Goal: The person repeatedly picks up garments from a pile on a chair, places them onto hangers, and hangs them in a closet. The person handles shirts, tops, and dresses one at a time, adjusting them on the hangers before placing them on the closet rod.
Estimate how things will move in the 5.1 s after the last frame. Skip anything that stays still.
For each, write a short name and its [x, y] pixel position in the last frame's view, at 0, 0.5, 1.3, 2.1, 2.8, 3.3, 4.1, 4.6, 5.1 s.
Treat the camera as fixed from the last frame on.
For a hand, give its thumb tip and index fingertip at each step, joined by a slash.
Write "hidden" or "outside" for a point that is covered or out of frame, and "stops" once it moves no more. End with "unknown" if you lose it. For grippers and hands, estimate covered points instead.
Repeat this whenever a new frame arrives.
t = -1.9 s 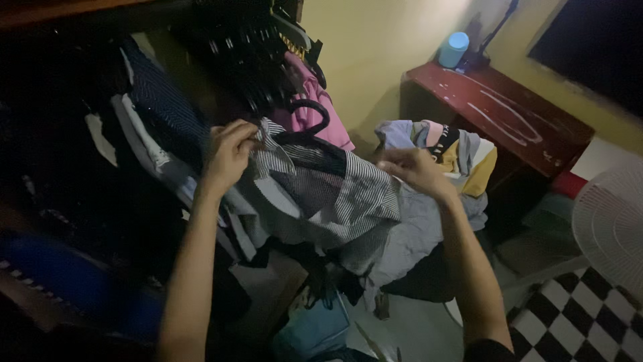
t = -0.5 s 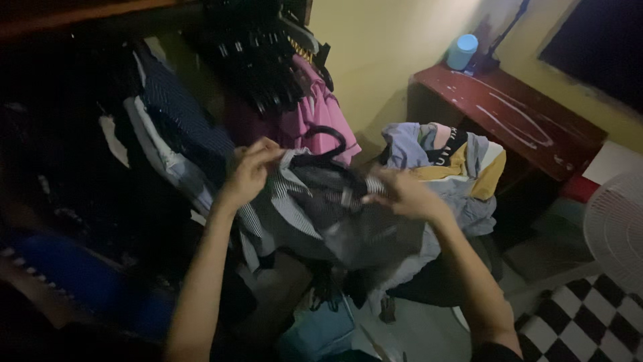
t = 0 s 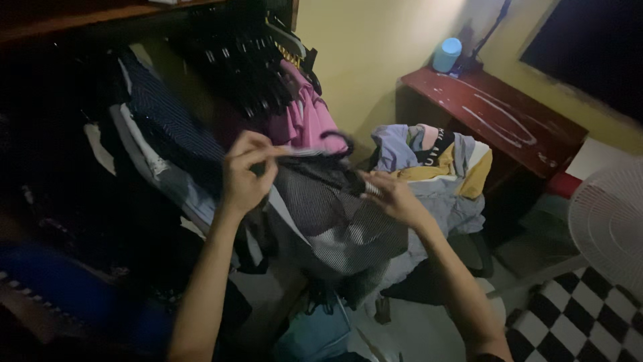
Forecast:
black-and-white striped shirt: [327, 216] [331, 218] [312, 207] [290, 192] [209, 165] [191, 183] [219, 197] stops
gray pinstriped shirt: [440, 213] [440, 213] [440, 213] [440, 213] [440, 213] [440, 213] [440, 213] [409, 218] [413, 214]
black plastic hanger: [327, 161] [350, 144] [323, 125] [255, 100] [162, 71] hidden hidden hidden hidden
left hand: [274, 159]/[286, 152] [288, 158]/[292, 153] [270, 133]/[269, 128] [205, 162]/[221, 157] [189, 187]/[193, 186] [236, 235]/[238, 240] [362, 237]/[364, 223] [370, 243]/[352, 221] [380, 236]/[376, 235]
right hand: [362, 197]/[359, 169] [393, 161]/[395, 156] [381, 179]/[387, 170] [284, 141]/[290, 137] [190, 112]/[193, 106] [146, 132]/[138, 131] [375, 223]/[374, 210] [380, 223]/[374, 212] [428, 206]/[424, 195]

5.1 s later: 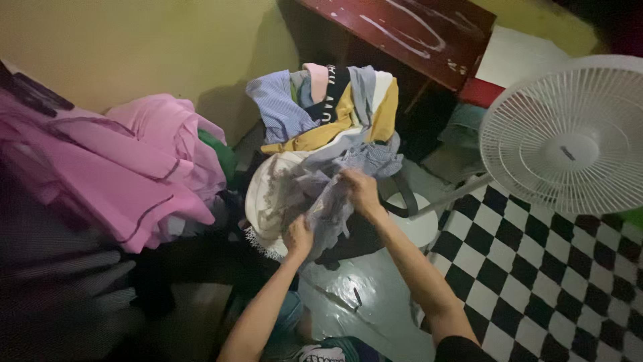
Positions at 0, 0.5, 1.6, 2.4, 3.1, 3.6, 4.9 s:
gray pinstriped shirt: [337, 191] [363, 185] outside outside outside outside outside
black plastic hanger: hidden hidden hidden outside [191, 254] [227, 266] [208, 271]
left hand: [308, 220]/[305, 219] [322, 128]/[317, 137] [80, 302]/[74, 278] [88, 300]/[73, 269] [97, 282]/[85, 243] [165, 288]/[186, 265] [164, 239]/[148, 221]
right hand: [349, 182]/[341, 172] [449, 107]/[450, 98] [131, 206]/[138, 200] outside [184, 241]/[181, 222] [205, 272]/[202, 258] [187, 243]/[194, 229]

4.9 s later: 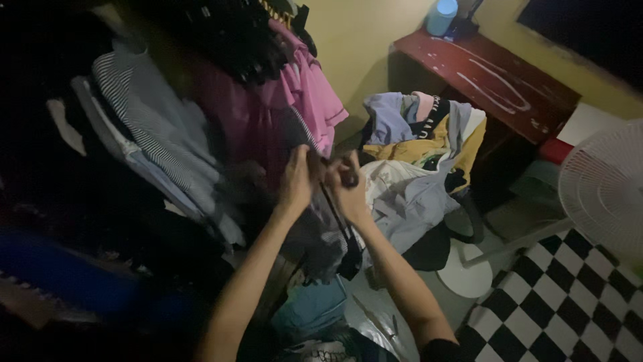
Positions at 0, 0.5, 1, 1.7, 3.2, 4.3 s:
gray pinstriped shirt: [313, 221] [313, 194] [312, 185] [324, 210] [336, 207] [238, 169]
black plastic hanger: [337, 196] [340, 178] [335, 165] [330, 165] [353, 122] [184, 62]
left hand: [313, 165]/[307, 149] [310, 206]/[315, 192] [334, 255]/[323, 240] [316, 240]/[307, 238] [304, 132]/[302, 112] [193, 117]/[189, 104]
right hand: [330, 170]/[335, 162] [331, 163]/[330, 146] [331, 146]/[326, 134] [324, 163]/[319, 150] [347, 121]/[358, 110] [196, 76]/[201, 76]

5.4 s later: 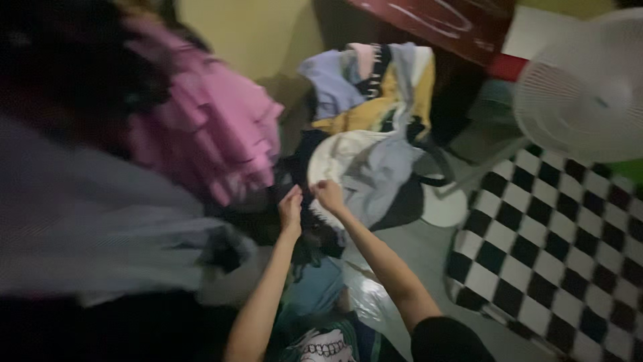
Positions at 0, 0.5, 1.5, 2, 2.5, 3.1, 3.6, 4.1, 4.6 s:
light blue striped collared shirt: [382, 181] [383, 171] [410, 125] [303, 207] [228, 272] [213, 268] [208, 272] [229, 274] [234, 242]
black plastic hanger: hidden hidden hidden hidden hidden [103, 60] [200, 159] [296, 232] [292, 203]
left hand: [296, 191]/[300, 183] [353, 185]/[357, 181] [354, 103]/[350, 93] [252, 165]/[244, 158] [192, 210]/[189, 187] [192, 215]/[187, 194] [185, 221]/[183, 191] [221, 207]/[239, 179] [264, 204]/[270, 184]
right hand: [307, 183]/[310, 185] [377, 165]/[373, 163] [440, 106]/[429, 99] [335, 143]/[320, 130] [160, 147]/[153, 136] [122, 103]/[107, 63] [221, 189]/[233, 160] [292, 232]/[288, 231] [275, 187]/[276, 175]

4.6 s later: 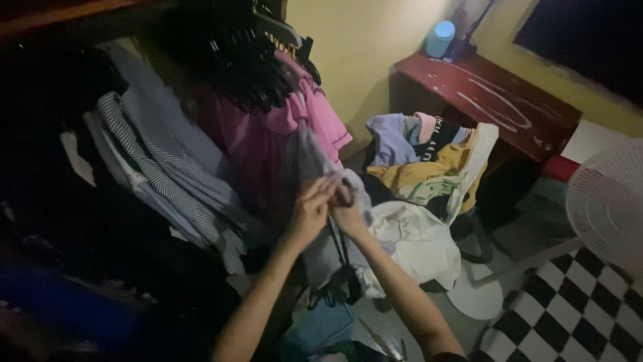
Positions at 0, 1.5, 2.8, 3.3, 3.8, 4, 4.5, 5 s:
light blue striped collared shirt: [321, 201] [322, 215] [314, 196] [323, 211] [331, 220] [325, 217] [337, 209] [355, 192]
black plastic hanger: [340, 216] [346, 237] [334, 227] [341, 234] [359, 206] [368, 192] [397, 150] [355, 115]
left hand: [325, 202]/[337, 184] [330, 187]/[336, 172] [323, 211]/[318, 210] [335, 273]/[338, 264] [265, 163]/[276, 153] [227, 162]/[231, 153] [244, 179]/[240, 164] [282, 124]/[287, 114]
right hand: [330, 198]/[333, 189] [320, 210]/[317, 199] [308, 187]/[309, 173] [308, 193]/[309, 180] [348, 205]/[348, 193] [363, 187]/[359, 175] [384, 148]/[380, 144] [382, 114]/[377, 91]

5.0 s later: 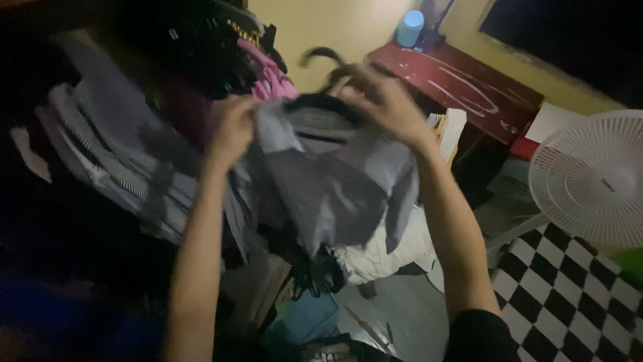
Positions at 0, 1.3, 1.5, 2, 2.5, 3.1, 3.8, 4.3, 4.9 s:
light blue striped collared shirt: [332, 181] [293, 192] [280, 183] [223, 173] [198, 159] [168, 156] stops
black plastic hanger: [323, 101] [284, 103] [274, 89] [184, 72] [150, 49] hidden hidden hidden hidden
black plastic hanger: hidden hidden hidden hidden hidden hidden [209, 53] [286, 188] [403, 232]
left hand: [252, 114]/[258, 104] [224, 115]/[225, 99] [206, 127]/[192, 112] [196, 165]/[164, 159] [213, 170]/[204, 161] [224, 209]/[227, 219] [267, 249]/[262, 257] [261, 218]/[255, 210] [354, 234]/[358, 231]
right hand: [349, 99]/[344, 76] [348, 153]/[348, 140] [328, 148]/[328, 136] [232, 117]/[228, 110] [190, 109]/[192, 98] [185, 85]/[186, 62] [209, 68]/[206, 62] [290, 184]/[288, 173] [400, 240]/[397, 235]

